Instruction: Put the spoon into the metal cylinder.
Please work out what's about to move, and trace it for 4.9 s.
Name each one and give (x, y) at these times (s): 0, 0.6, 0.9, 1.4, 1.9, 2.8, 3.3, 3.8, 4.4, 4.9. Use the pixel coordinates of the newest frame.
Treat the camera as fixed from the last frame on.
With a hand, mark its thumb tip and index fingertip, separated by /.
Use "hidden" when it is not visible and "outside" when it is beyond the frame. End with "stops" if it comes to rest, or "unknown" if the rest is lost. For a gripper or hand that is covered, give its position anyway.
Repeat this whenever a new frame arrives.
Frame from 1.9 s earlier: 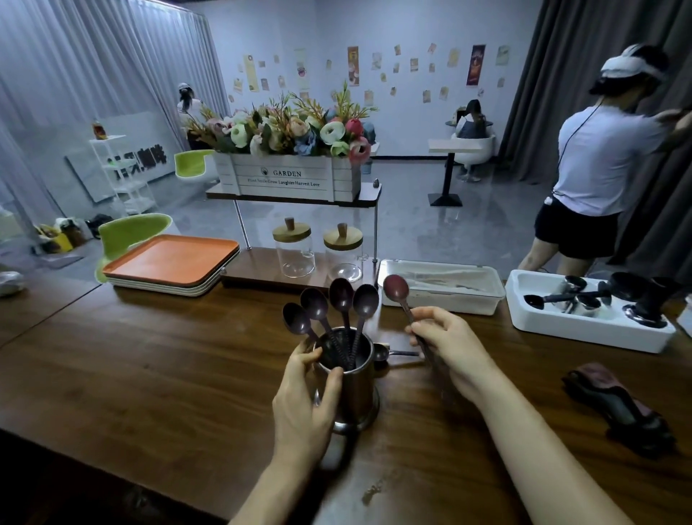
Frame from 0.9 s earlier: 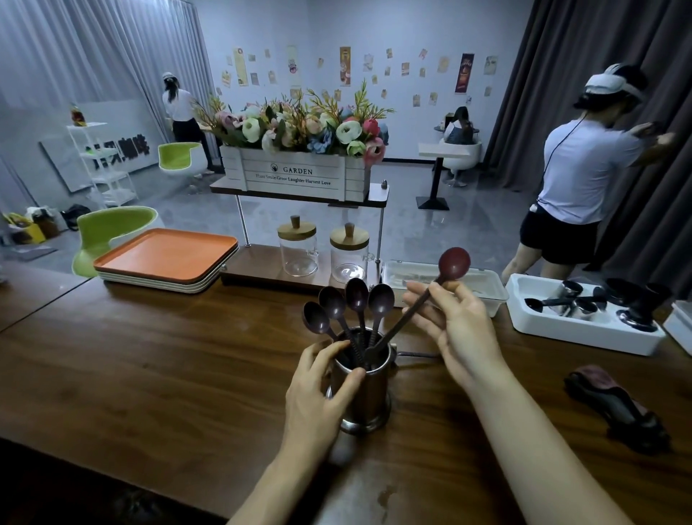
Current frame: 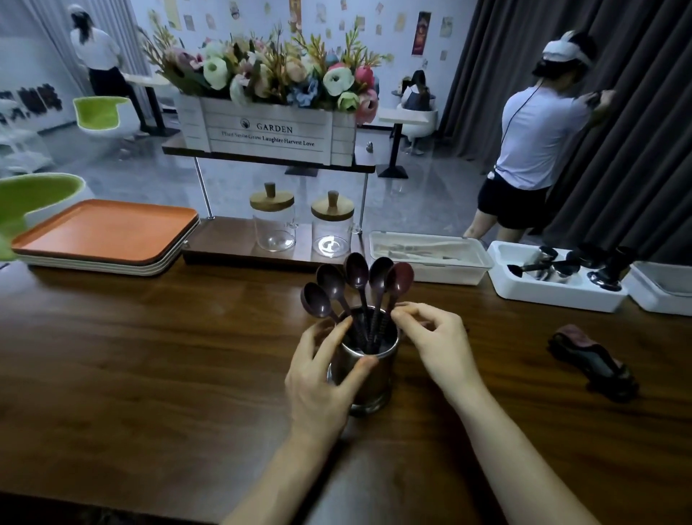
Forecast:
metal cylinder holder: (365, 366) (372, 369) (385, 373) (403, 377) (404, 377) (405, 380) (366, 378) (305, 369) (236, 323) (207, 234)
dark red long spoon: (389, 304) (375, 304) (375, 304) (375, 304) (375, 304) hidden hidden hidden hidden hidden
dark purple long spoon: (408, 333) (402, 334) (425, 337) (437, 278) (395, 299) (369, 311) (335, 314) stops
left hand: (369, 351)/(349, 315) (378, 359)/(349, 327) (392, 364)/(360, 334) (402, 370)/(376, 335) (407, 369)/(374, 337) (406, 370)/(382, 341) (372, 376)/(344, 329) (283, 385)/(279, 343) (220, 319)/(201, 286) (190, 218)/(184, 194)
right hand: (397, 312)/(391, 318) (415, 331)/(407, 325) (430, 330)/(430, 327) (480, 263)/(463, 269) (431, 295)/(424, 303) (418, 326)/(414, 330) (389, 371)/(380, 340) (313, 379)/(331, 342) (245, 324)/(257, 290) (210, 225)/(222, 204)

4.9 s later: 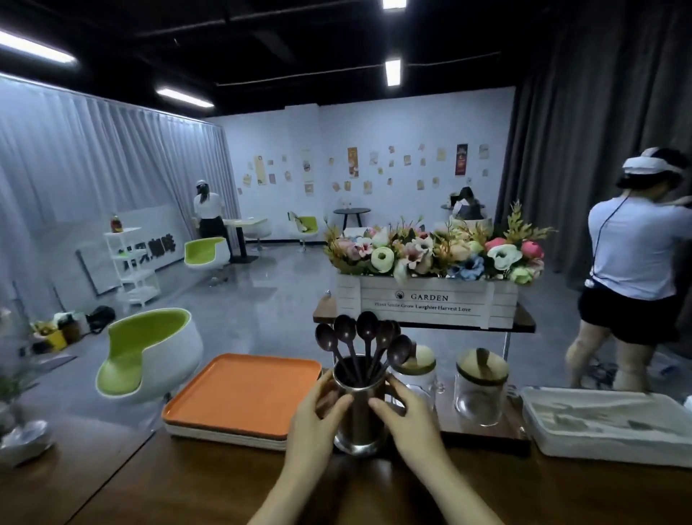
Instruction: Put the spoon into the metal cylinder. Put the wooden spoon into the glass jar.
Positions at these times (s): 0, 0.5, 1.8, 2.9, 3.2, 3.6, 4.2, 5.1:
metal cylinder holder: (360, 409) (352, 384) (352, 377) stops
glass jar with handle: (416, 386) (416, 386) (416, 386) (411, 386) (416, 421) outside outside outside
round wooden lid with knob: (417, 358) (417, 358) (417, 358) (410, 356) (413, 386) (507, 518) outside outside
left hand: (352, 398)/(342, 369) (345, 378)/(334, 346) (360, 413)/(351, 388) (420, 370)/(396, 351) (423, 409)/(391, 374) outside/(463, 500) outside outside
right hand: (370, 404)/(376, 376) (358, 383)/(362, 361) (394, 404)/(411, 371) (415, 386)/(438, 355) (423, 424)/(442, 381) outside/(538, 508) outside outside

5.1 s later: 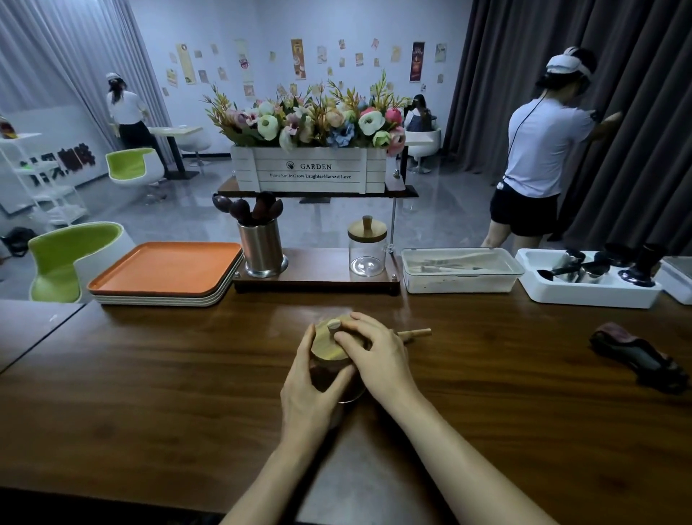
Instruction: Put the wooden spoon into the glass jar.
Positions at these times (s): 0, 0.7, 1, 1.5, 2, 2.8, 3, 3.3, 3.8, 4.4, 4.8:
glass jar with handle: (337, 376) (333, 371) (329, 369) (338, 359) (342, 356) (341, 358) (347, 361) stops
round wooden lid with knob: (334, 339) (332, 335) (329, 331) (352, 301) (359, 307) (360, 315) stops
small wooden spoon: hidden hidden hidden hidden hidden (397, 347) (397, 347) (397, 347) (396, 350) (395, 344) (393, 309)
right hand: (337, 334)/(337, 319) (333, 333)/(335, 316) (334, 326)/(333, 309) (358, 294)/(358, 284) (361, 302)/(365, 298) (414, 330)/(412, 324) (417, 345)/(411, 335) (414, 346)/(412, 332) (412, 347)/(410, 337) (413, 340)/(410, 336) (418, 306)/(415, 297)

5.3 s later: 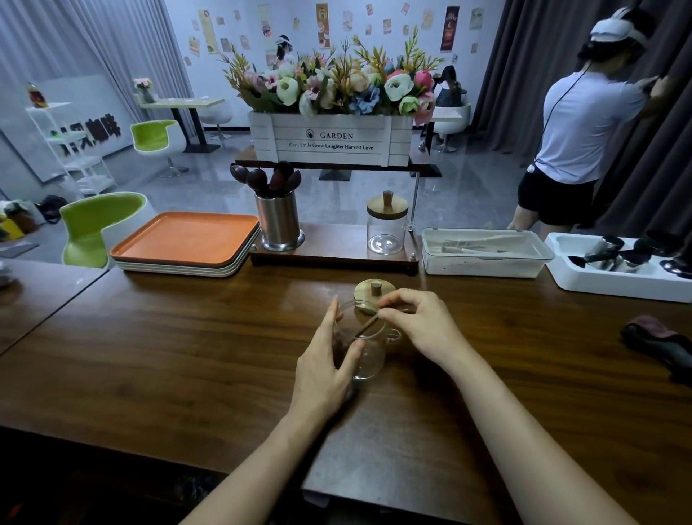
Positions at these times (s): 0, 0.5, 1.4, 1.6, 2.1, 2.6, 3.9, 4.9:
round wooden lid with knob: (375, 292) (375, 292) (375, 292) (374, 292) (374, 289) (359, 295) (359, 312) (358, 304)
small wooden spoon: (365, 327) (365, 334) (326, 232) stops
left hand: (362, 339)/(335, 296) (362, 339)/(335, 296) (361, 338)/(334, 295) (358, 334)/(330, 293) (357, 333)/(328, 295) (357, 333)/(330, 292) (345, 330)/(331, 295) (351, 325)/(333, 293)
right hand: (378, 312)/(377, 307) (366, 314)/(364, 310) (392, 293)/(387, 291) (383, 293)/(382, 283) (373, 285)/(375, 278) (360, 287)/(357, 276) (369, 321)/(371, 299) (374, 331)/(386, 299)

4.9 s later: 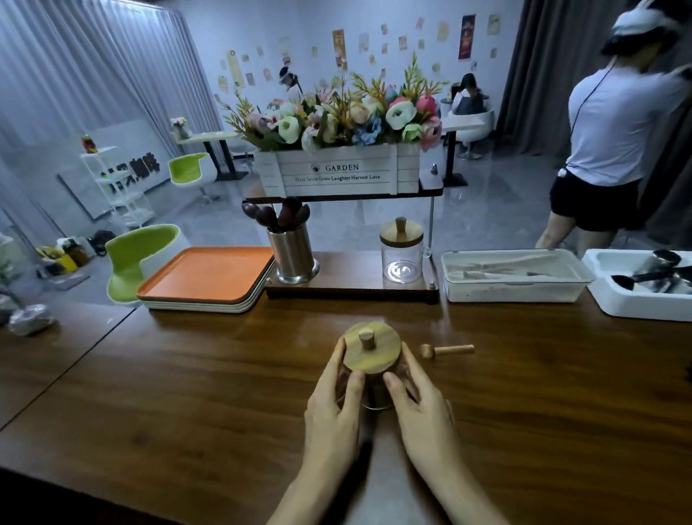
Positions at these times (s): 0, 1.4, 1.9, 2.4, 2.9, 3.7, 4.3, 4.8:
glass jar with handle: (372, 382) (340, 259) stops
round wooden lid with knob: (370, 346) (337, 234) stops
glass jar with handle: (402, 261) (402, 261) (402, 261) (402, 264) (403, 343) (413, 444) (396, 435) (386, 431)
round wooden lid with knob: (401, 233) (401, 233) (401, 233) (403, 234) (401, 306) (412, 404) (394, 398) (382, 389)
left hand: (360, 373)/(342, 336) (334, 255)/(312, 228) (404, 243)/(378, 218) (413, 238)/(394, 219) (399, 332)/(380, 291) (417, 456)/(378, 397) (419, 441)/(363, 372) (405, 435)/(342, 366)
right hand: (388, 377)/(400, 340) (343, 258)/(360, 231) (413, 241)/(419, 226) (406, 251)/(425, 223) (405, 333)/(424, 295) (437, 447)/(444, 393) (396, 404)/(395, 370) (384, 396)/(388, 368)

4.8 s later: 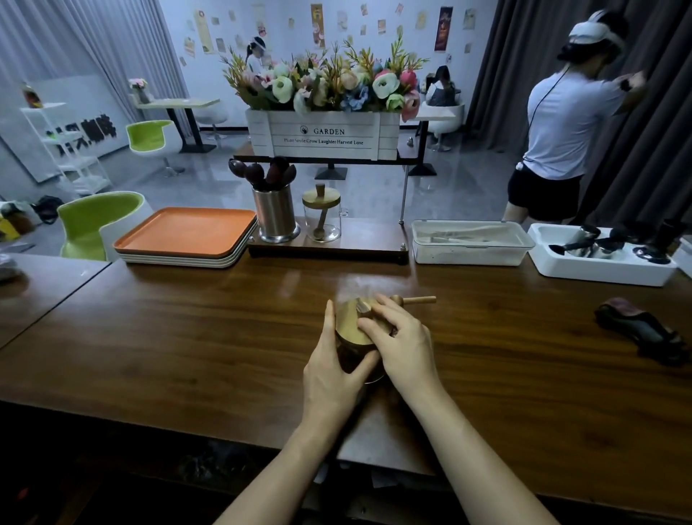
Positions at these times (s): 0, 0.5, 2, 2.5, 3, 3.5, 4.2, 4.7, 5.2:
glass jar with handle: (361, 357) (361, 356) (364, 352) (367, 344) (364, 342) (374, 330) stops
round wooden lid with knob: (360, 320) (358, 320) (361, 315) (378, 296) (427, 325) stops
left hand: (378, 351)/(327, 298) (377, 352)/(328, 302) (376, 348)/(333, 303) (376, 351)/(337, 303) (380, 349)/(339, 299) (392, 334)/(354, 290) (387, 329)/(347, 287) stops
right hand: (362, 323)/(366, 302) (361, 318)/(365, 297) (365, 314)/(369, 298) (384, 296)/(389, 274) (428, 324)/(434, 315) (445, 298)/(439, 297) (436, 292)/(431, 295) (436, 291)/(427, 293) (428, 297)/(426, 295)

